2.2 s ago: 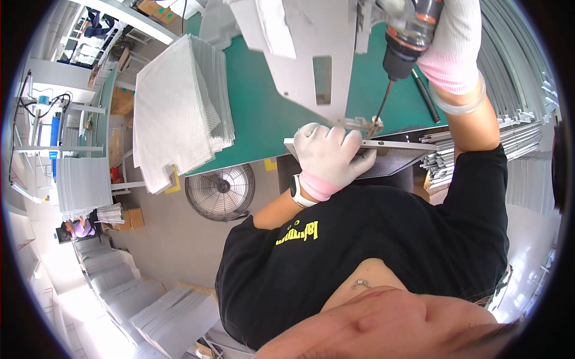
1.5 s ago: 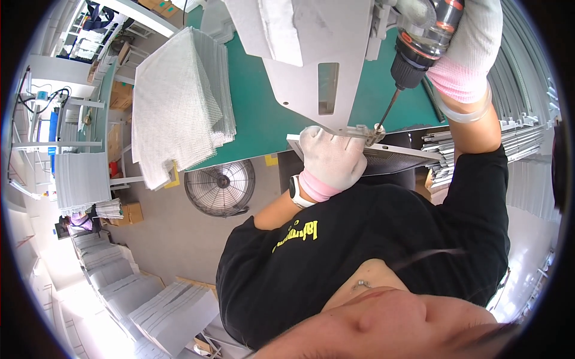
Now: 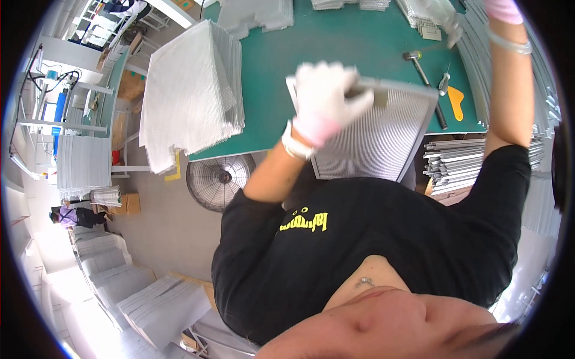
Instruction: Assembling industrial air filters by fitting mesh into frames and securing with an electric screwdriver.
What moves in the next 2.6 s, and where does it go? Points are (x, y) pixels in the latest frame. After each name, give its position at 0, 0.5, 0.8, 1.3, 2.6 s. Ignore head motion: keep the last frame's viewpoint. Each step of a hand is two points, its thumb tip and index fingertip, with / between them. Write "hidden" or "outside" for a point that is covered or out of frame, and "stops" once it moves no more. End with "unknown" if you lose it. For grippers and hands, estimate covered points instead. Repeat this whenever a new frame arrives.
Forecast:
metal-framed mesh filter: (373, 133) (380, 106) (395, 109) (380, 128) (329, 60)
small mallet with black handle: (426, 84) hidden hidden hidden (464, 106)
left hand: (368, 94)/(357, 83) (419, 32)/(399, 24) (423, 50)/(413, 17) (375, 102)/(397, 97) (423, 90)/(417, 42)

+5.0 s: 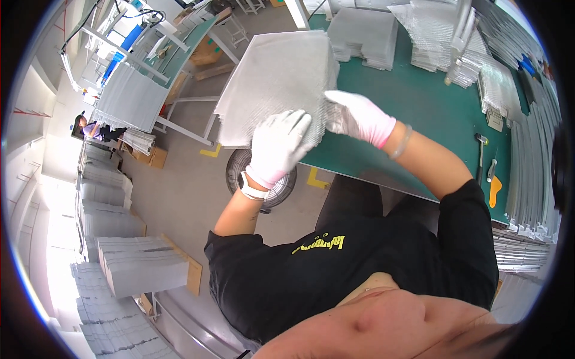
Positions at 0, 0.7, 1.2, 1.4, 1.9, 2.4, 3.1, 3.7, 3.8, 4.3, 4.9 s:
bundle of notched mesh sheets: (274, 86) (273, 83) (345, 102) (398, 132) (394, 156) (392, 160) (391, 161) (391, 161) (390, 159) (382, 139) (374, 111)
left hand: (310, 144)/(309, 117) (214, 121)/(225, 116) (300, 181)/(295, 150) (349, 198)/(351, 174) (345, 191)/(351, 182) (340, 180)/(351, 178) (341, 184)/(348, 176) (354, 182)/(360, 179) (356, 184)/(361, 177) (348, 173)/(350, 160) (340, 158)/(341, 143)
right hand: (328, 91)/(315, 97) (310, 76)/(298, 70) (436, 153)/(424, 112) (444, 185)/(443, 156) (438, 182)/(441, 163) (434, 183)/(440, 166) (427, 189)/(436, 170) (422, 179)/(439, 153) (429, 168)/(441, 147) (409, 34)/(410, 24) (403, 37)/(409, 28)

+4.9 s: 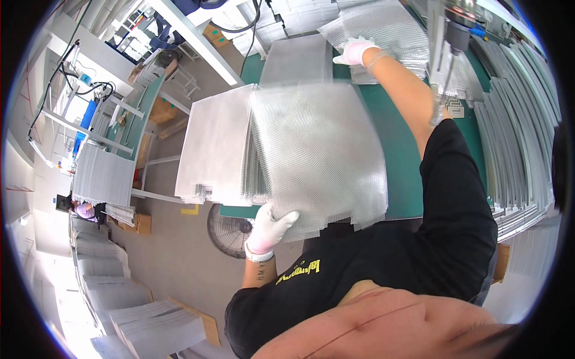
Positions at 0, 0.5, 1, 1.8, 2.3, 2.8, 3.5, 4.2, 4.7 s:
bundle of notched mesh sheets: (319, 157) (300, 129) (327, 127) (343, 182) (342, 177) (345, 175) (352, 175) stops
left hand: (296, 215)/(294, 198) (271, 196)/(266, 178) (294, 172)/(276, 157) (311, 175)/(293, 162) (298, 168)/(287, 150) (303, 163)/(285, 149) (345, 46)/(319, 42) (331, 25)/(314, 14) (328, 31)/(318, 22)
right hand: (336, 59)/(341, 45) (372, 121)/(357, 95) (382, 140)/(390, 97) (381, 174)/(390, 152) (382, 176)/(393, 153) (383, 174)/(392, 153) (428, 39)/(433, 21) (438, 18)/(434, 2) (456, 28)/(451, 13)

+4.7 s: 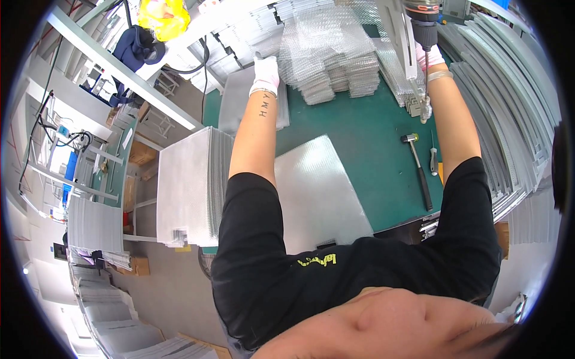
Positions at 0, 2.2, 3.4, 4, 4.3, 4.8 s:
bundle of notched mesh sheets: (317, 195) (317, 195) (319, 221) (271, 172) (243, 77) (239, 69)
left hand: (273, 57)/(263, 50) (276, 87)/(259, 82) (285, 254)/(281, 246) (235, 212)/(231, 195) (211, 106)/(213, 102) (214, 91)/(215, 95)
right hand: (400, 21)/(392, 7) (384, 35)/(383, 29) (375, 239)/(381, 234) (334, 177)/(327, 161) (279, 67)/(280, 61) (250, 63)/(259, 57)

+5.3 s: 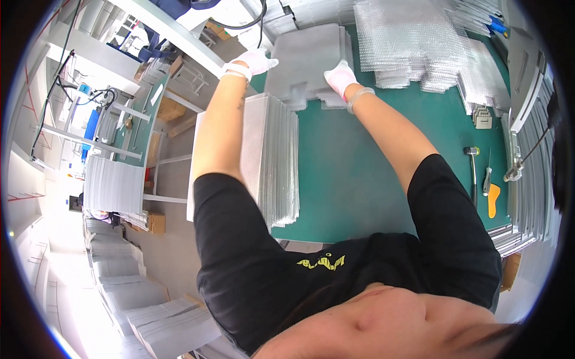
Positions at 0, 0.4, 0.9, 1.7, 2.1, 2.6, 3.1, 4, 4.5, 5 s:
fine notched mesh sheet: (252, 153) (252, 153) (222, 173) (314, 207) (377, 195) (398, 183) (414, 186) (411, 174) (411, 174) (399, 178)
coarse see-through mesh sheet: hidden hidden hidden (383, 51) (366, 133) (412, 194) (416, 188) (409, 174) (409, 174) (398, 179)
left hand: (280, 62)/(270, 52) (255, 184)/(233, 149) (267, 220)/(232, 197) (329, 269)/(310, 247) (399, 244)/(400, 228) (404, 234)/(409, 220) (354, 224)/(362, 204) (376, 199)/(364, 172) (376, 198)/(363, 171) (372, 213)/(373, 187)
right hand: (329, 73)/(342, 68) (328, 74)/(345, 63) (319, 67)/(321, 51) (454, 29)/(445, 16) (463, 120)/(456, 91) (456, 219)/(462, 203) (450, 225)/(455, 211) (432, 220)/(436, 207) (429, 223)/(434, 211) (473, 134)/(477, 117)

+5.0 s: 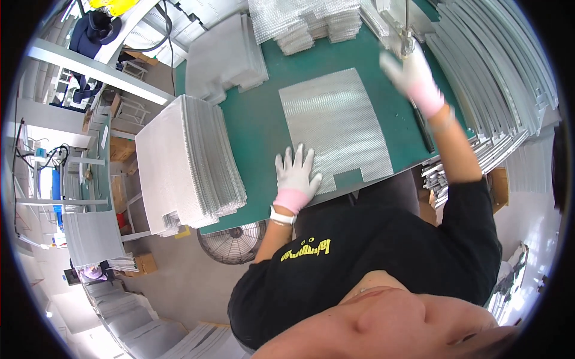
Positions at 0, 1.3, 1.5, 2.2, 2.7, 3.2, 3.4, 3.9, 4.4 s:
coarse see-through mesh sheet: (304, 15) (308, 17) (323, 75) (355, 131) (353, 133) (352, 138) (349, 138) (346, 138) (348, 130)
left hand: (321, 174)/(312, 148) (307, 159)/(298, 142) (288, 231)/(288, 221) (310, 293)/(311, 289) (312, 296)/(312, 292) (304, 292)/(303, 287) (302, 288)/(301, 283) (293, 268)/(293, 260) (285, 244)/(286, 235)
right hand: (390, 60)/(388, 42) outside (407, 64)/(404, 48) (430, 137)/(436, 126) (428, 147)/(433, 138) (424, 152)/(426, 145) (422, 156)/(425, 149) (416, 157)/(418, 151) (415, 157)/(415, 151)

